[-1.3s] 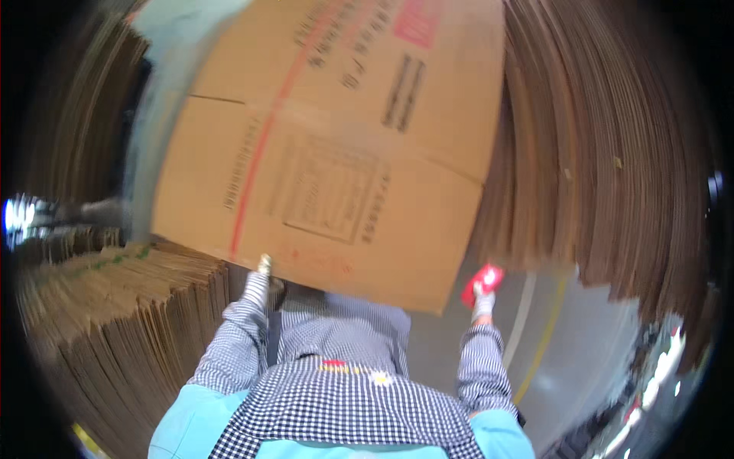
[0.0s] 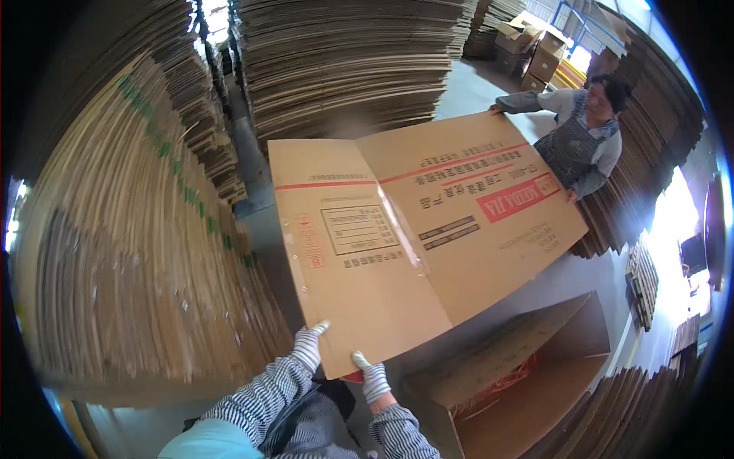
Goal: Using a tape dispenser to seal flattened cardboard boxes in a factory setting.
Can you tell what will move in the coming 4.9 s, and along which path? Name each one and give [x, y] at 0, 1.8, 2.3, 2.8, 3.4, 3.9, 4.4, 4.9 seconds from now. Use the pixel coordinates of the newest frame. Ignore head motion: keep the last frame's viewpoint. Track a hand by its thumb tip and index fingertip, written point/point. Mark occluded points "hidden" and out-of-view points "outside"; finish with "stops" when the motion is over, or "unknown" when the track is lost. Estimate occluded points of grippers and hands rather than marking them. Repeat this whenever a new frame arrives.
red tape dispenser: [354, 376] [485, 429] outside hidden hidden hidden hidden hidden
flattened printed cardboard box: [424, 224] [557, 427] stops
left hand: [327, 321]/[329, 317] [317, 343]/[312, 344] [388, 415]/[384, 413] outside unknown
right hand: [355, 352]/[360, 346] [489, 438]/[484, 439] outside unknown

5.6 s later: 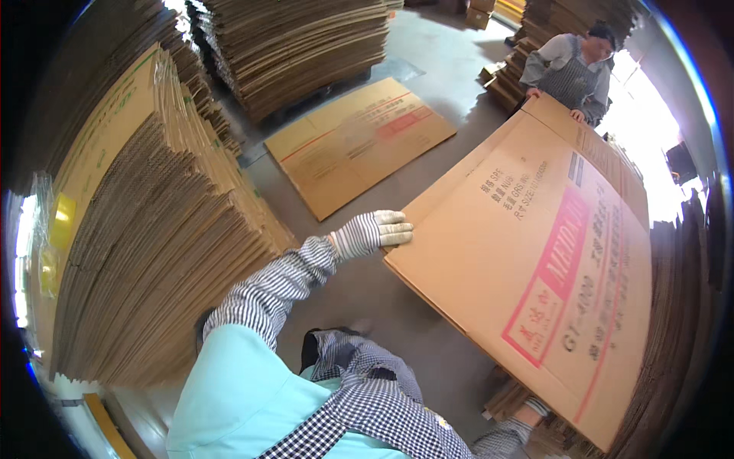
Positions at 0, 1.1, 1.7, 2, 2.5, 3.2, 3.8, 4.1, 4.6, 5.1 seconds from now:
red tape dispenser: hidden [494, 430] [484, 426] [472, 410] [460, 377] [503, 405] [493, 442] [494, 454] [525, 448] [525, 423]
flattened printed cardboard box: [539, 252] [522, 321] [522, 321] [522, 321] [522, 321] [522, 321] [522, 321] [522, 321] [526, 301] [498, 286]
flattened printed cardboard box: [442, 201] [465, 346] [465, 346] [465, 346] [465, 346] [460, 339] [466, 344] stops
left hand: [393, 240]/[408, 235] [450, 337]/[450, 345] [460, 373]/[467, 400] [470, 383]/[481, 392] [415, 306]/[407, 293] [404, 295]/[398, 297] [450, 326]/[435, 312] [467, 353]/[464, 351] [473, 331]/[465, 336] [476, 390]/[478, 399]
right hand: [552, 377]/[548, 372] [497, 434]/[495, 427] [480, 445]/[485, 423] [469, 429]/[477, 412] [460, 383]/[470, 380] [484, 407]/[491, 406] [487, 447]/[500, 449] [492, 453]/[496, 454] [528, 449]/[524, 445] [530, 431]/[522, 421]

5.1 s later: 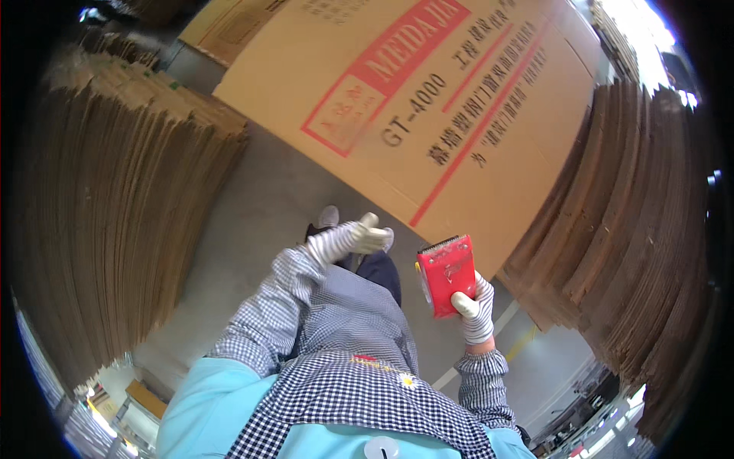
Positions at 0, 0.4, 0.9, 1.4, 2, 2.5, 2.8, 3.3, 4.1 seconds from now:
red tape dispenser: [447, 275] [351, 238] [361, 216] [464, 259] [487, 248] [468, 236] [494, 268] [507, 324] [486, 345]
flattened printed cardboard box: [424, 92] [424, 92] [404, 105] [399, 103] [395, 75] [395, 75] [465, 86] [475, 91] [448, 111]
left hand: [366, 217]/[382, 233] [340, 189]/[349, 195] [275, 132]/[280, 140] [273, 126]/[275, 127] [330, 135]/[297, 126] [437, 245]/[433, 249] [359, 195]/[370, 194] [324, 169]/[344, 171] [316, 159]/[336, 161]
right hand: [454, 293]/[447, 271] [354, 261]/[371, 244] [356, 228]/[383, 224] [434, 264]/[445, 265] [480, 253]/[493, 255] [461, 243]/[468, 242] [498, 270]/[496, 264] [511, 334]/[511, 317] [490, 351]/[491, 339]

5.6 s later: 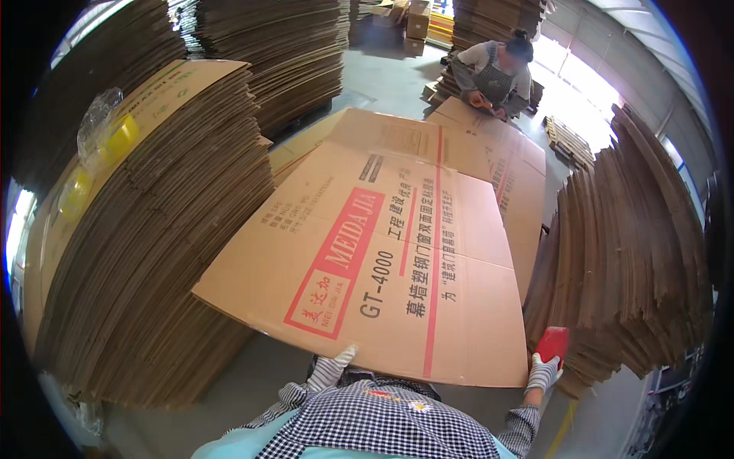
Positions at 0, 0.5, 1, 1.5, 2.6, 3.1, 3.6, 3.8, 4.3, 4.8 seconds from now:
red tape dispenser: [552, 345] [530, 351] [517, 364] [467, 374] [470, 408] [455, 414] [435, 425] [441, 419] [446, 424] [426, 339]
flattened printed cardboard box: [378, 247] [406, 240] [399, 246] [369, 259] [420, 243] [404, 255] [332, 262] [294, 297] [306, 276] [306, 276]
flattened printed cardboard box: [505, 172] [505, 172] [505, 172] [505, 172] [505, 172] [275, 241] [306, 264] [452, 228] [404, 257] [401, 263]
left hand: [356, 347]/[350, 332] [350, 347]/[344, 336] [350, 346]/[342, 331] [340, 350]/[333, 332] [370, 305]/[371, 304] [358, 298]/[355, 294] [275, 332]/[259, 310] [364, 317]/[369, 298] [353, 320]/[358, 310] [405, 359]/[416, 348]
right hand: [536, 353]/[558, 355] [521, 357]/[525, 358] [505, 371]/[510, 371] [455, 379]/[456, 376] [475, 407]/[476, 407] [456, 413]/[459, 412] [439, 424]/[438, 424] [445, 419]/[446, 420] [451, 422]/[453, 423] [439, 340]/[433, 338]

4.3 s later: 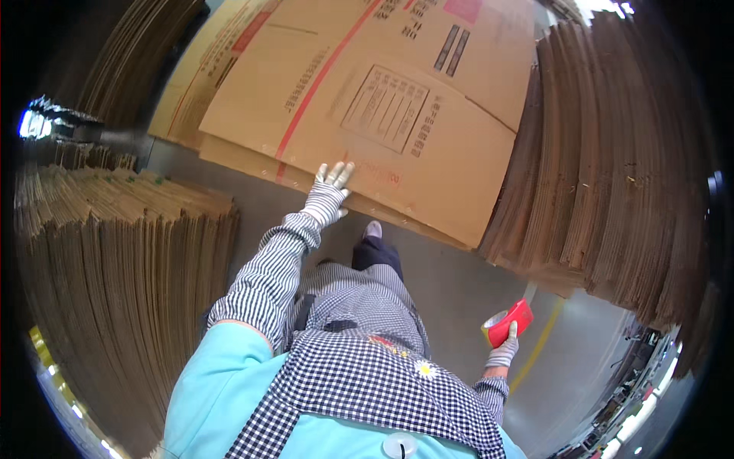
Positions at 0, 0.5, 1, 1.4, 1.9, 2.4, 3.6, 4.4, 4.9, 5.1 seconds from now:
red tape dispenser: [507, 324] [480, 216] [435, 117] [402, 65] [415, 71] [490, 85] [421, 91] [495, 103] [567, 206] [557, 239]
flattened printed cardboard box: [384, 98] [378, 109] [378, 109] [378, 109] [378, 109] [378, 109] [378, 109] [378, 109] [399, 44] [378, 79]
left hand: [343, 207]/[346, 189] [439, 247]/[449, 226] [381, 72]/[428, 89] [351, 44]/[354, 48] [319, 42]/[324, 45] [317, 41]/[321, 45] [307, 52]/[295, 51] [309, 54]/[314, 59] [363, 44]/[365, 48] [307, 81]/[314, 86]
right hand: [515, 323]/[513, 320] [507, 216]/[488, 212] [443, 124]/[441, 117] [404, 63]/[410, 68] [417, 65]/[426, 75] [477, 99]/[480, 92] [417, 82]/[431, 88] [470, 112]/[480, 112] [581, 197]/[567, 201] [560, 230]/[555, 236]

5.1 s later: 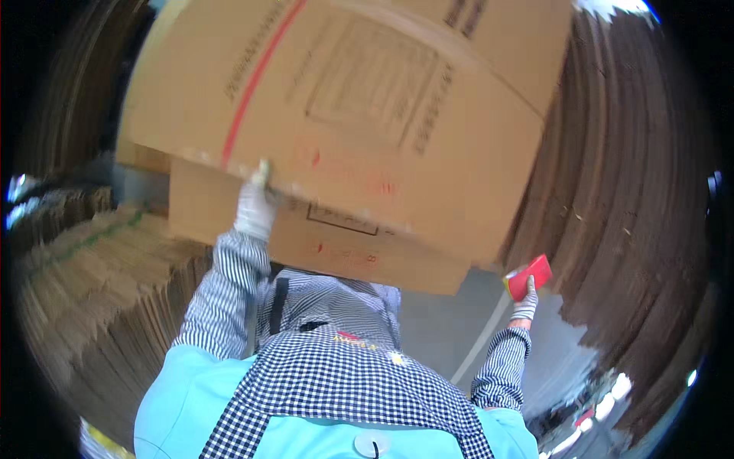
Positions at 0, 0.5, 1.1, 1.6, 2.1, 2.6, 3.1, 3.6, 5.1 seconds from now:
red tape dispenser: [528, 278] [488, 265] [463, 253] [439, 241] [447, 187] [546, 158] [620, 159] [638, 150] hidden
flattened printed cardboard box: [333, 250] [347, 139] [379, 183] [378, 96] [360, 73] hidden hidden hidden hidden
flattened printed cardboard box: [350, 103] [339, 140] [419, 321] [459, 172] [442, 107] [444, 63] stops
left hand: [264, 163]/[274, 155] [323, 278]/[336, 274] [323, 314]/[316, 300] [369, 253]/[362, 248] [364, 209]/[357, 206] [406, 242]/[391, 244] [424, 308]/[416, 305] [423, 325]/[418, 318] [680, 319]/[682, 317]
right hand: [532, 273]/[527, 270] [479, 271]/[481, 267] [456, 303]/[449, 289] [428, 230]/[421, 220] [446, 183]/[438, 181] [551, 158]/[543, 153] [637, 167]/[611, 142] [653, 159]/[634, 133] unknown

